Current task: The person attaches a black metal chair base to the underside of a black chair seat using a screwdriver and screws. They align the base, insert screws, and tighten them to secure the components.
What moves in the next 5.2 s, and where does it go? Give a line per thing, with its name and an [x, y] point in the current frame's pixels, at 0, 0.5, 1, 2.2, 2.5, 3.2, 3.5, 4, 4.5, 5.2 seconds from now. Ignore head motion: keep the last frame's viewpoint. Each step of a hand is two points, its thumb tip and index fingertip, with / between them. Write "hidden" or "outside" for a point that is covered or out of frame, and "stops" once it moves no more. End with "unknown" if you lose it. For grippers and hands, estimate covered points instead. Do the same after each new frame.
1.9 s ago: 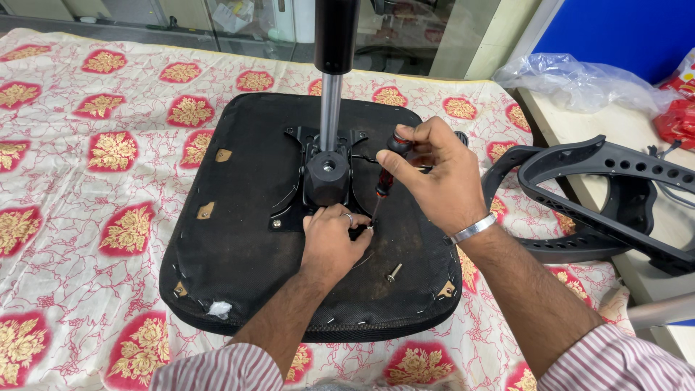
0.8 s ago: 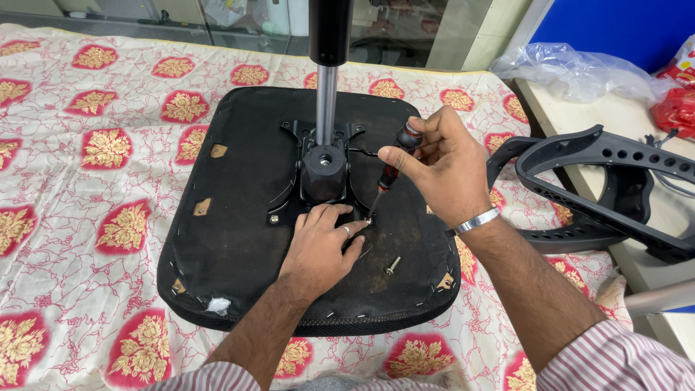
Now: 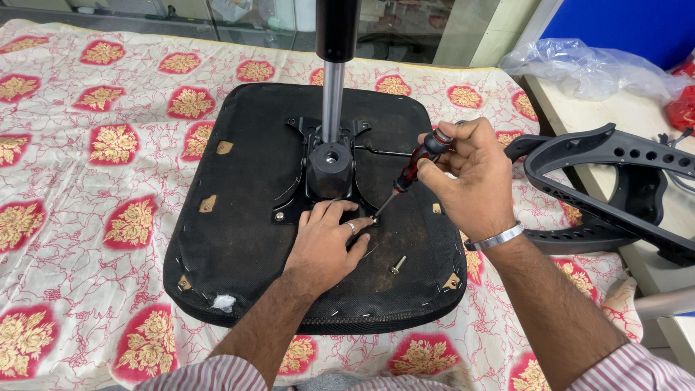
red and black screwdriver: [406, 177] [412, 173] [401, 176] [396, 176] [390, 175] [396, 174] stops
right hand: [424, 160]/[444, 135] [428, 158]/[451, 131] [413, 162]/[437, 138] [404, 161]/[421, 140] [393, 164]/[417, 143] [398, 159]/[435, 143] [395, 155]/[433, 144] [395, 160]/[427, 138] [394, 159]/[430, 141] [400, 159]/[429, 140]

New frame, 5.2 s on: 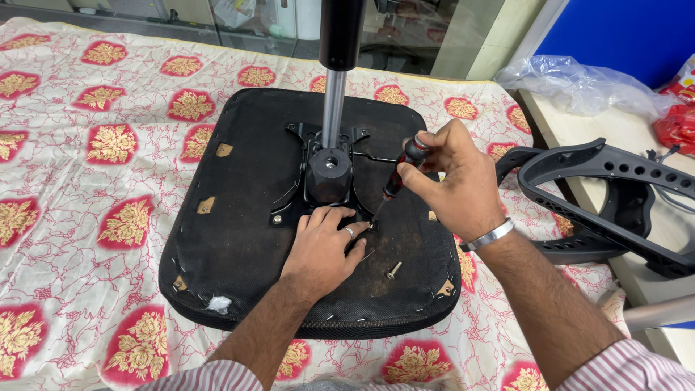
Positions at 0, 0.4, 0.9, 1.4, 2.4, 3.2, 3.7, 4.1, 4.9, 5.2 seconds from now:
red and black screwdriver: [394, 184] [391, 182] [397, 181] [393, 181] [395, 182] [398, 184] [399, 188] [399, 186] [405, 186] [414, 188]
right hand: [399, 166]/[427, 149] [393, 166]/[426, 149] [397, 165]/[433, 152] [398, 170]/[429, 147] [398, 168]/[428, 149] [396, 166]/[430, 151] [399, 169]/[434, 155] [398, 170]/[433, 156] [408, 167]/[443, 153] [413, 173]/[455, 153]

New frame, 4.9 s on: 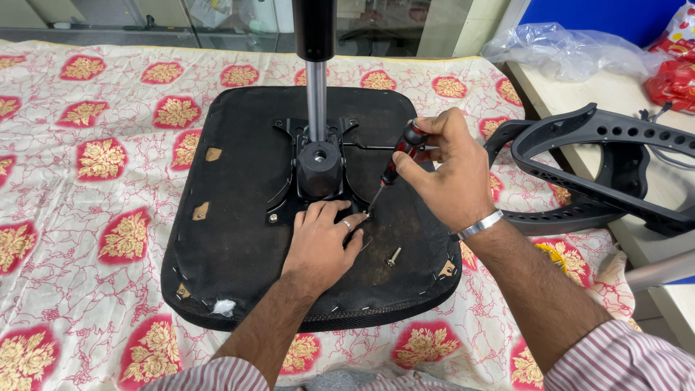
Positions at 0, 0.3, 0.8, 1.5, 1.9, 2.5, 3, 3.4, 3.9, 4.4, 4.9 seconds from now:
red and black screwdriver: [391, 173] [400, 174] [435, 222] [421, 222] stops
silver screw: [394, 256] [394, 256] [394, 256] [394, 256] [394, 256] [395, 267] [405, 209] [414, 153] [369, 107] [349, 117] [349, 119]
left hand: [359, 234]/[361, 216] [359, 234]/[362, 217] [358, 234]/[361, 208] [359, 235]/[367, 212] [361, 232]/[360, 207] [368, 244]/[365, 221] [394, 233]/[391, 209] [386, 217]/[383, 206] [370, 206]/[363, 202] stops
right hand: [395, 153]/[429, 135] [401, 159]/[441, 135] [470, 209]/[474, 214] [532, 256]/[534, 259] [544, 258]/[553, 255] [395, 270]/[394, 261] [404, 198]/[400, 204] [418, 148]/[418, 140] [373, 105]/[371, 98] [351, 114]/[349, 107] [350, 117]/[352, 112]

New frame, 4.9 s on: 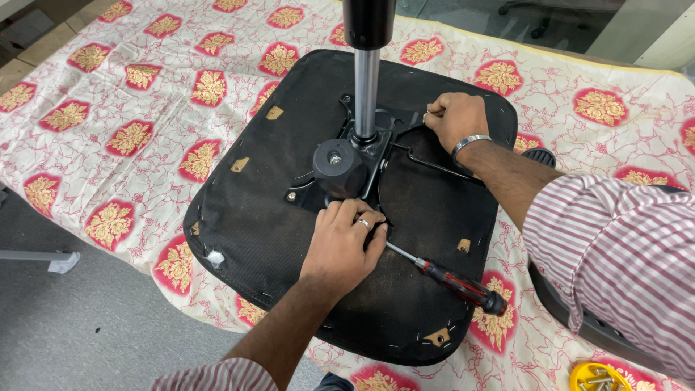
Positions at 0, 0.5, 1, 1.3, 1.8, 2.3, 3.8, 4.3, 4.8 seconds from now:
red and black screwdriver: [437, 272] [437, 272] [437, 272] [434, 271] [491, 198] [486, 70] [453, 56] [448, 59] [447, 55]
right hand: [426, 117]/[431, 111] [421, 116]/[428, 112] [433, 118]/[454, 97] [442, 305]/[453, 261] [503, 206]/[522, 182] [506, 30]/outside [458, 39]/outside [451, 44]/[478, 1] [445, 32]/outside

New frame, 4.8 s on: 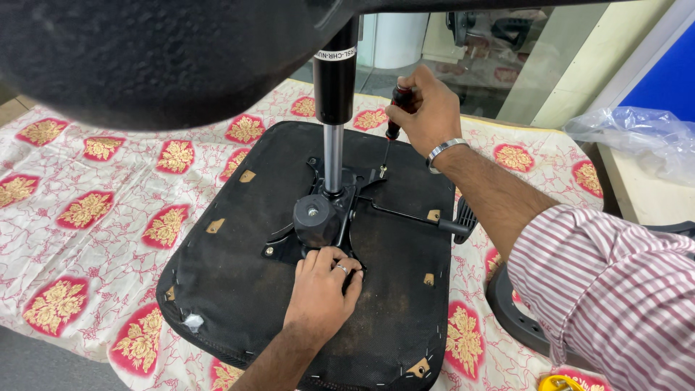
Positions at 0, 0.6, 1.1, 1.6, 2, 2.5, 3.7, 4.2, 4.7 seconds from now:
right hand: [389, 110]/[406, 87] [394, 104]/[412, 85] [401, 103]/[424, 83] [395, 104]/[416, 85] [393, 100]/[414, 84] [393, 104]/[416, 87] [399, 103]/[422, 87] [396, 106]/[417, 90] [394, 105]/[414, 91]

